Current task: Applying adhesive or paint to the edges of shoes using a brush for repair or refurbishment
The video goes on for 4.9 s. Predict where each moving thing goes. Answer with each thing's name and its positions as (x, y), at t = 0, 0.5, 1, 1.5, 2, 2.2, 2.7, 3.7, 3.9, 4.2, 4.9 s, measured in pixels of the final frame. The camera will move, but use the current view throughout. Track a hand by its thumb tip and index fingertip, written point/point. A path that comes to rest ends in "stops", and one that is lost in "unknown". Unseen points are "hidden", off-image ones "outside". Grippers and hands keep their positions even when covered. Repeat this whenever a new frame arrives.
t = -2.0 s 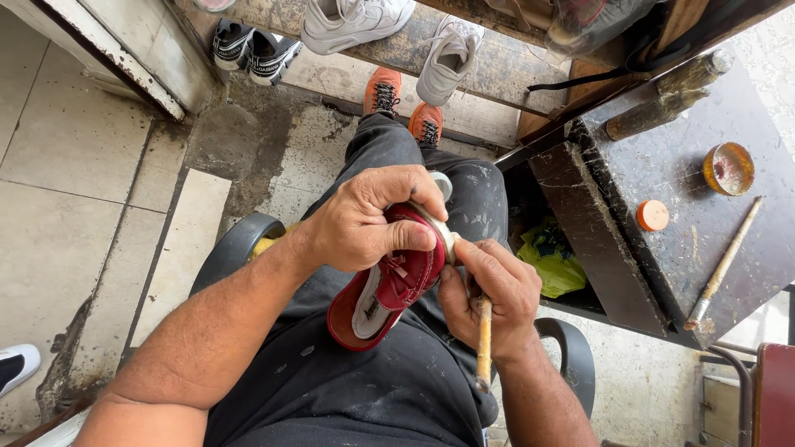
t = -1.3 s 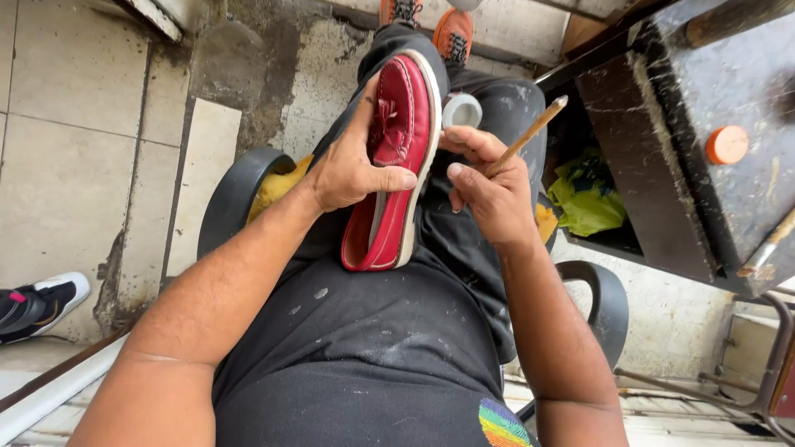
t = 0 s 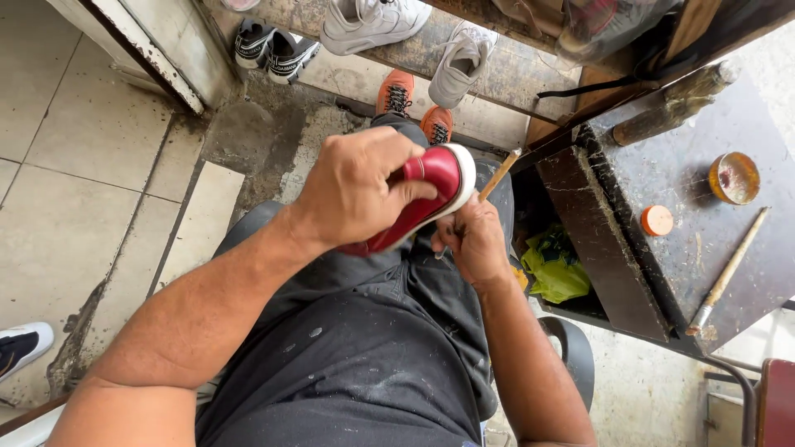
red leather loafer with white sole: (416, 199) (387, 209) (388, 202) (379, 192) (360, 202) (356, 202) (344, 176) (347, 161) (351, 166) stops
thin wooden-handled paintbrush: (479, 199) (444, 200) (446, 201) (443, 206) (430, 216) (426, 217) (533, 189) (513, 175) (534, 203) (502, 222) (467, 230)
left hand: (443, 194)/(417, 172) (402, 182)/(360, 150) (394, 206)/(386, 218) (395, 201)/(375, 212) (379, 236)/(369, 228) (380, 239)/(374, 230) (371, 210)/(364, 201) (370, 192)/(361, 184) (376, 199)/(367, 188) (379, 198)/(369, 190) (381, 198)/(372, 193)
right hand: (471, 191)/(440, 208) (417, 202)/(406, 182) (417, 197)/(405, 191) (406, 213)/(400, 201) (391, 236)/(386, 211) (386, 240)/(383, 212) (489, 178)/(489, 184) (482, 177)/(492, 179) (517, 184)/(518, 192) (441, 218)/(455, 211) (404, 212)/(405, 220)

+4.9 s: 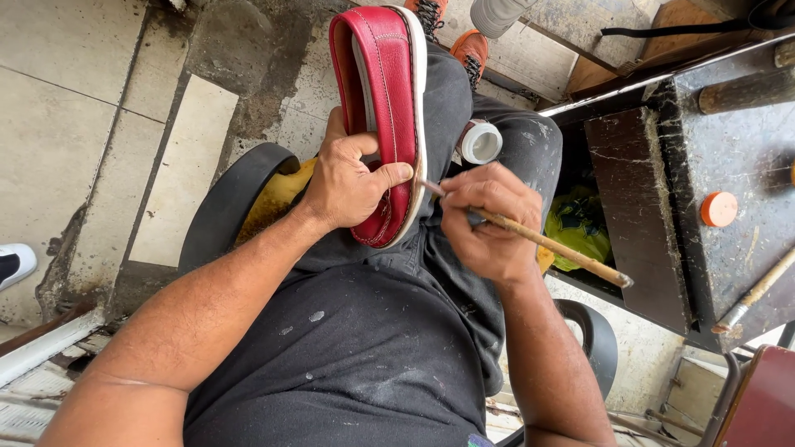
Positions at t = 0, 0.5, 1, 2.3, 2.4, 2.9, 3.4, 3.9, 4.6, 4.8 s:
red leather loafer with white sole: (383, 122) (391, 127) (391, 126) (400, 129) stops
thin wooden-handled paintbrush: (522, 231) (523, 231) (522, 237) (561, 192) (554, 193) (538, 177) (532, 208) (523, 197) (513, 204) (597, 174)
right hand: (441, 194)/(444, 208) (450, 187)/(451, 204) (439, 216)/(444, 230) (484, 192)/(512, 189) (466, 191)/(492, 188) (443, 188)/(466, 181) (446, 184)/(465, 195) (430, 202)/(448, 204) (442, 217)/(455, 221) (522, 164)/(532, 170)

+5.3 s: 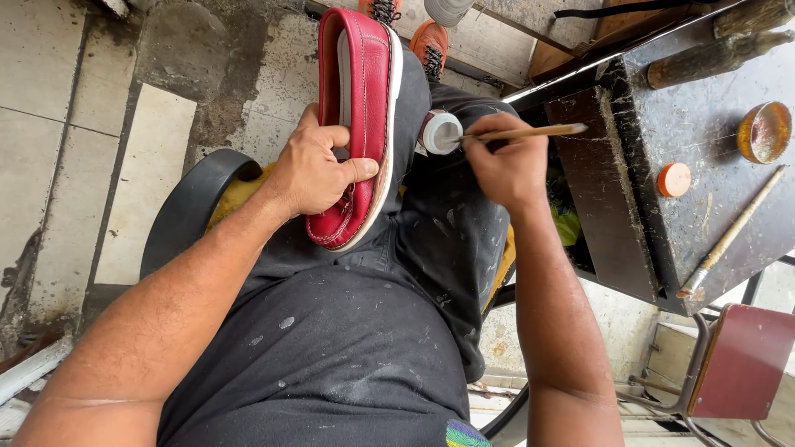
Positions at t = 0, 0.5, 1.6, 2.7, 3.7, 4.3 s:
thin wooden-handled paintbrush: (515, 133) (529, 165) (484, 193) (484, 209) (482, 198) (495, 184)
right hand: (468, 140)/(469, 133) (468, 179)/(487, 168) (410, 196)/(420, 201) (422, 187)/(434, 198) (420, 167)/(430, 178) (426, 163)/(436, 178)

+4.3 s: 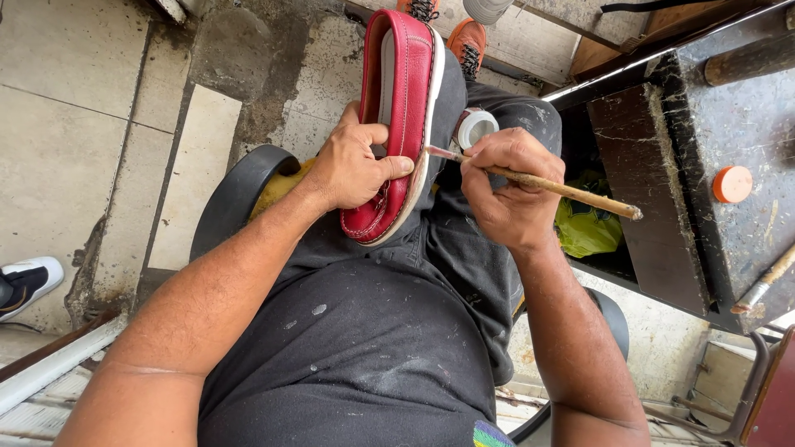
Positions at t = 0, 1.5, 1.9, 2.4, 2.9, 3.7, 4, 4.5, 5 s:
red leather loafer with white sole: (399, 124) (400, 127) (400, 127) (400, 127) (399, 126) (400, 128) (371, 125) (351, 166) (357, 168)
thin wooden-handled paintbrush: (532, 180) (520, 223) (504, 234) (499, 244) (515, 230) (478, 280) (466, 215) (414, 273) (429, 268)
left hand: (408, 164)/(399, 158) (412, 166)/(400, 161) (412, 167)/(402, 157) (411, 166)/(402, 156) (410, 166)/(399, 156) (410, 164)/(398, 159) (405, 166)/(381, 161) (404, 218)/(370, 201) (399, 222)/(374, 216)
right hand: (461, 158)/(470, 173) (444, 201)/(452, 212) (440, 219)/(446, 229) (437, 228)/(443, 237) (451, 214)/(454, 224) (417, 266)/(417, 274) (429, 235)/(429, 195) (401, 251)/(406, 246) (415, 251)/(409, 247)

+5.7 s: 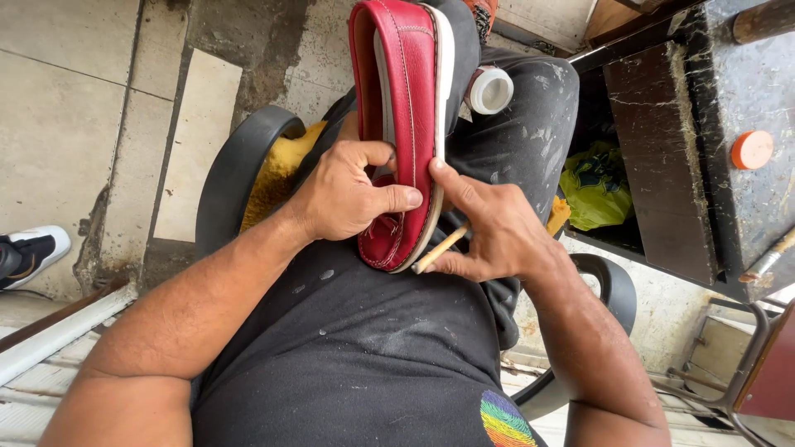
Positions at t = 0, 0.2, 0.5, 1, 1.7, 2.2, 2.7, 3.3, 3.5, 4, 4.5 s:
red leather loafer with white sole: (405, 134) (401, 143) (396, 127) (403, 139) (392, 163) (421, 188) (432, 187) stops
thin wooden-handled paintbrush: (450, 243) (440, 262) (463, 225) (502, 161) (497, 192) (689, 233) (514, 225) (498, 224) (501, 220) (494, 215) (508, 211)
left hand: (425, 197)/(409, 183) (420, 193)/(405, 179) (425, 179)/(408, 172) (433, 192)/(418, 187) (388, 247)/(399, 194) (448, 182)/(451, 178) (453, 180)/(464, 178) (451, 175)/(471, 160) (454, 173)/(476, 152) (453, 166)/(464, 162) (460, 173)/(471, 155)
right hand: (424, 263)/(434, 158) (425, 275)/(424, 187) (458, 240)/(450, 198) (429, 185)/(427, 166) (466, 200)/(462, 169) (652, 193)/(600, 171) (469, 195)/(485, 180) (472, 185)/(480, 182) (472, 182)/(483, 177) (465, 178)/(479, 175) (473, 192)/(496, 175)

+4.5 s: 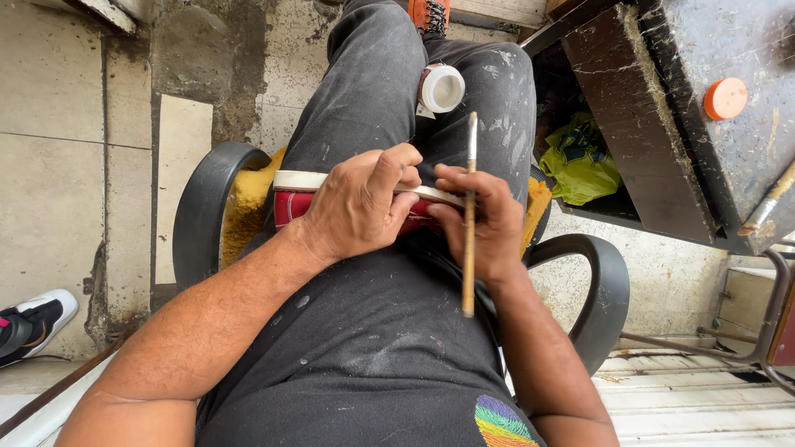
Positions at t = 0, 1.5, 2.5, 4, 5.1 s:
red leather loafer with white sole: (385, 202) (393, 213) (387, 211) (380, 177) (378, 170)
thin wooden-handled paintbrush: (470, 215) (487, 239) (478, 249) (530, 273) (559, 204)
left hand: (413, 186)/(417, 168) (441, 217)/(451, 184) (412, 218)/(426, 189) (389, 220)/(433, 163) (405, 229)/(441, 136)
right hand: (433, 201)/(451, 181) (447, 226)/(473, 206) (446, 228)/(466, 227) (495, 246)/(488, 240) (448, 216)/(454, 221)

